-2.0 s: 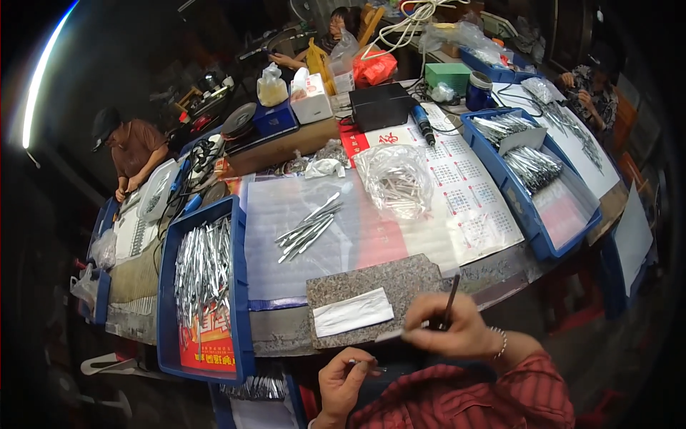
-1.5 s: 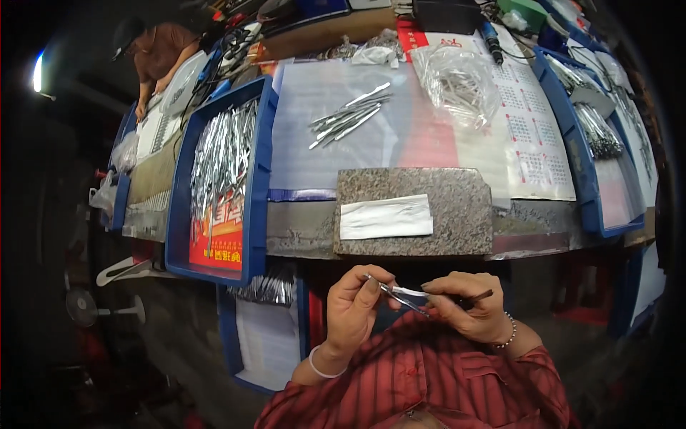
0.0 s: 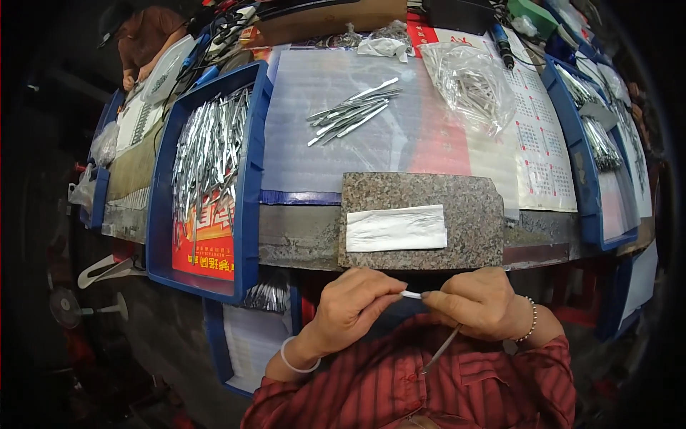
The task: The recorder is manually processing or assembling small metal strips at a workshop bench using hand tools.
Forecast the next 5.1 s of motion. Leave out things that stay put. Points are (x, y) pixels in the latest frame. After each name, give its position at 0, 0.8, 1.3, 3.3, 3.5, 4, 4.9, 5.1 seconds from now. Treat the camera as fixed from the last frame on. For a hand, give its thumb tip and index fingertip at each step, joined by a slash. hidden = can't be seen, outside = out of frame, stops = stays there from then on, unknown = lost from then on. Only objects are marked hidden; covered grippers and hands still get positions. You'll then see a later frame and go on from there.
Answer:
small hammer with thin dark handle: (445, 345) (467, 265) (481, 295) (445, 241) (471, 226) (471, 255) (413, 298) (412, 287)
long shiny metal strip: (411, 295) (399, 244) (399, 242) (384, 243) (385, 245) (395, 290) (369, 323) (310, 306)
left hand: (395, 295)/(402, 285) (377, 255)/(381, 243) (380, 253)/(382, 242) (354, 245)/(353, 243) (351, 247)/(350, 244) (360, 299)/(356, 298) (348, 329)/(351, 323) (294, 325)/(294, 320)
right hand: (438, 310)/(430, 298) (431, 261)/(435, 241) (425, 265)/(432, 258) (418, 242)/(422, 233) (435, 231)/(432, 225) (431, 280)/(426, 274) (392, 315)/(389, 308) (387, 307)/(384, 296)

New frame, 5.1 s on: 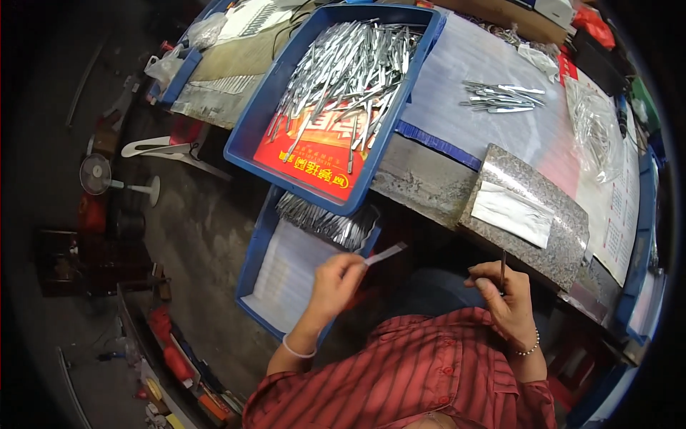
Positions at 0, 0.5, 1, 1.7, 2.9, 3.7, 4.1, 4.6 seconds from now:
small hammer with thin dark handle: (503, 273) (482, 284) (472, 289) (491, 294) (508, 287) (565, 273) (540, 277) (595, 126)
long shiny metal strip: hidden hidden hidden hidden (522, 99) (525, 276) (510, 253) (494, 272)
left hand: (360, 267)/(360, 262) (341, 233)/(338, 230) (454, 204)/(461, 194) (485, 116)/(484, 111) (505, 100)/(509, 95) (509, 275)/(525, 256) (504, 242)/(513, 231) (485, 259)/(493, 253)
right hand: (474, 282)/(473, 271) (465, 294)/(465, 284) (467, 301)/(469, 292) (490, 307)/(487, 298) (501, 298)/(499, 287) (538, 282)/(534, 271) (519, 283)/(521, 272) (596, 149)/(595, 148)

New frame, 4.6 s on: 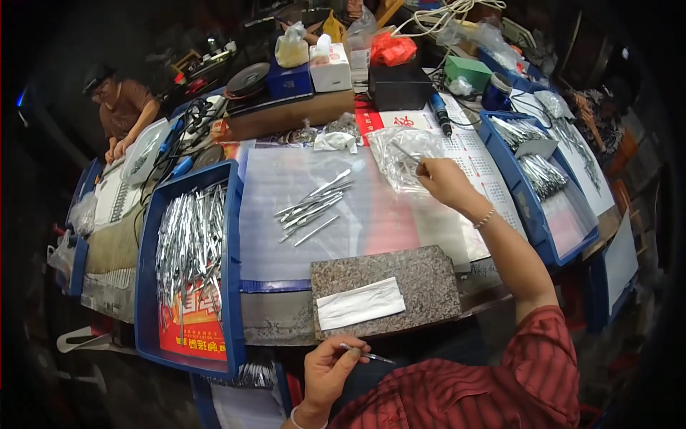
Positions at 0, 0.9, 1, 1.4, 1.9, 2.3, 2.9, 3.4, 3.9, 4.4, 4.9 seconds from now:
small hammer with thin dark handle: (411, 158) (456, 316) (446, 343) (440, 365) (419, 382) (418, 390) (458, 324) (424, 302) (397, 315) (396, 311) (452, 301)
long shiny metal strip: (370, 355) (391, 351) (392, 355) (388, 361) (378, 355) (375, 358) (366, 319) (368, 317) (350, 320) (351, 320) (356, 318)
left hand: (355, 351)/(360, 343) (372, 343)/(381, 338) (366, 343)/(379, 339) (359, 352)/(376, 345) (354, 346)/(370, 342) (353, 350)/(367, 345) (347, 328)/(347, 323) (348, 324)/(348, 315) (335, 326)/(333, 319) (334, 326)/(333, 318) (328, 330)/(327, 326)
right hand: (422, 177)/(422, 175) (416, 341)/(413, 332) (410, 357)/(404, 348) (407, 362)/(400, 353) (398, 364)/(389, 356) (396, 369)/(388, 360) (438, 332)/(417, 307) (385, 313)/(387, 302) (361, 327)/(364, 314) (358, 320)/(359, 306) (425, 298)/(415, 302)

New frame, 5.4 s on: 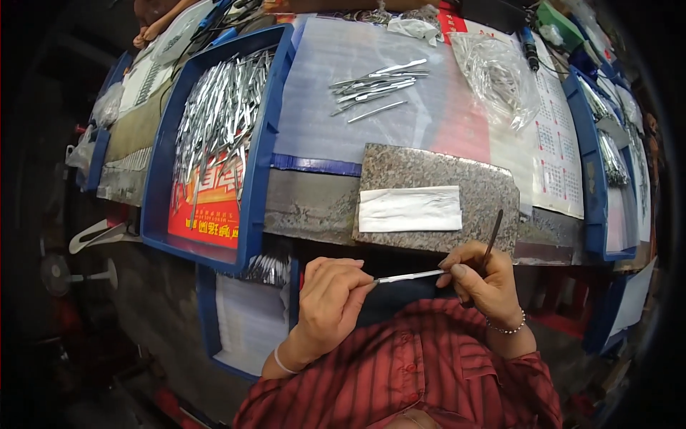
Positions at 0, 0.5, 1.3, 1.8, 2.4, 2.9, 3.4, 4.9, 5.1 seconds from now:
small hammer with thin dark handle: (488, 249) (484, 262) (449, 268) (435, 282) (455, 298) (477, 282) hidden (521, 277) (529, 281)
long shiny metal strip: (412, 276) (413, 293) (262, 277) hidden hidden hidden hidden hidden hidden
long shiny metal strip: (377, 112) (377, 112) (377, 112) (377, 112) (382, 110) (416, 178) (453, 279) (464, 275) (469, 289)
left hand: (366, 283)/(365, 281) (372, 301)/(370, 299) (255, 294)/(252, 295) (255, 281)/(253, 277) (360, 125)/(357, 117) (365, 171)/(362, 170) (445, 283)/(450, 264) (438, 278)/(445, 259) (444, 289)/(449, 277)
right hand: (455, 266)/(445, 264) (459, 272)/(442, 277) (416, 289)/(412, 284) (404, 300)/(403, 291) (437, 313)/(432, 303) (461, 289)/(454, 273) (447, 298)/(446, 284) (493, 285)/(489, 276) (484, 297)/(481, 281)

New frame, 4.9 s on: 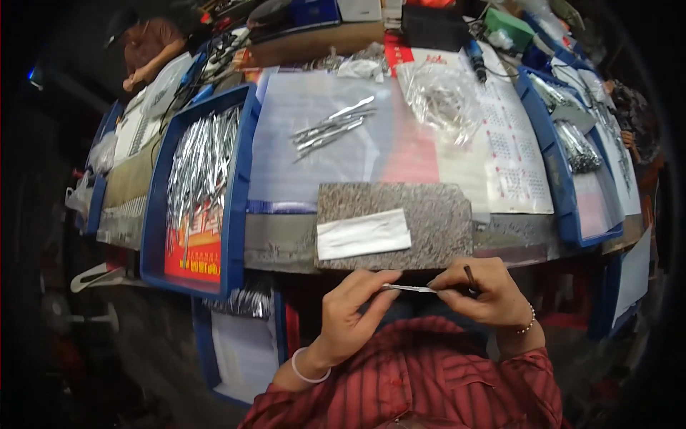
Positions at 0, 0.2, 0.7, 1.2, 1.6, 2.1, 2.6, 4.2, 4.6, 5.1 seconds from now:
small hammer with thin dark handle: (472, 281) (479, 283) (471, 292) (424, 337) (410, 347) (418, 336) (447, 278) (408, 250) (466, 252) (424, 263)
long shiny metal strip: (409, 287) (418, 299) (402, 323) (389, 304) (380, 302) (380, 289) (364, 251) (351, 250) (351, 254) (349, 308)
left hand: (391, 294)/(393, 276) (400, 304)/(402, 292) (380, 297)/(394, 290) (372, 293)/(387, 287) (367, 293)/(381, 289) (364, 291)/(363, 283) (347, 261)/(344, 254) (331, 259)/(329, 253) (322, 266)/(320, 262) (323, 321)/(319, 317)
right hand: (444, 293)/(438, 286) (436, 306)/(430, 291) (430, 307)/(420, 292) (410, 326)/(395, 306) (400, 326)/(388, 307) (404, 307)/(405, 288) (410, 282)/(411, 259) (393, 245)/(393, 237) (452, 243)/(432, 236) (386, 294)/(382, 288)

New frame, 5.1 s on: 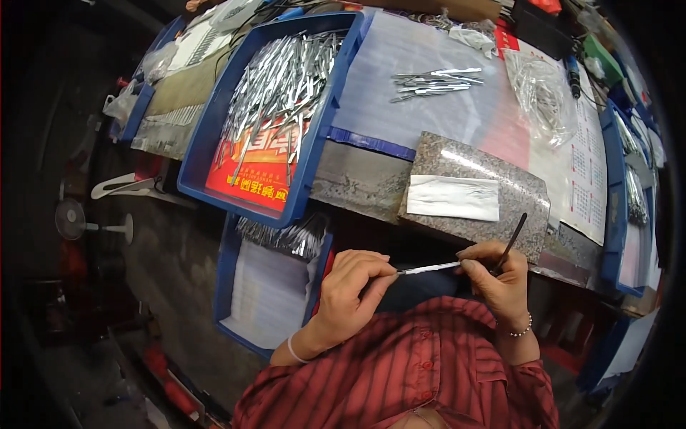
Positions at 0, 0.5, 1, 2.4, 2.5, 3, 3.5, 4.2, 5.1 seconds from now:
small hammer with thin dark handle: (509, 245) (467, 267) (441, 270) (526, 99) (524, 97) (532, 264) (505, 295) (485, 297) (498, 315)
long shiny metal strip: (429, 268) (407, 277) (272, 241) hidden hidden hidden hidden hidden hidden
long shiny metal strip: hidden hidden hidden (417, 215) (440, 248) (473, 252) (465, 255) (460, 247) (467, 251)
short silver insert strip: hidden hidden hidden hidden hidden (480, 233) (465, 246) hidden hidden
left hand: (390, 275)/(389, 270) (382, 283)/(384, 278) (274, 249)/(272, 247) (410, 198)/(410, 194) (417, 224)/(415, 218) (450, 207)/(465, 215) (445, 217)/(462, 220) (449, 225)/(460, 230) (449, 244)/(460, 232)
right hand: (464, 265)/(460, 257) (432, 276)/(431, 267) (419, 278)/(417, 270) (539, 120)/(539, 118) (542, 122)/(539, 121) (505, 258)/(502, 238) (481, 272)/(483, 253) (470, 275)/(468, 251) (479, 278)/(476, 255)

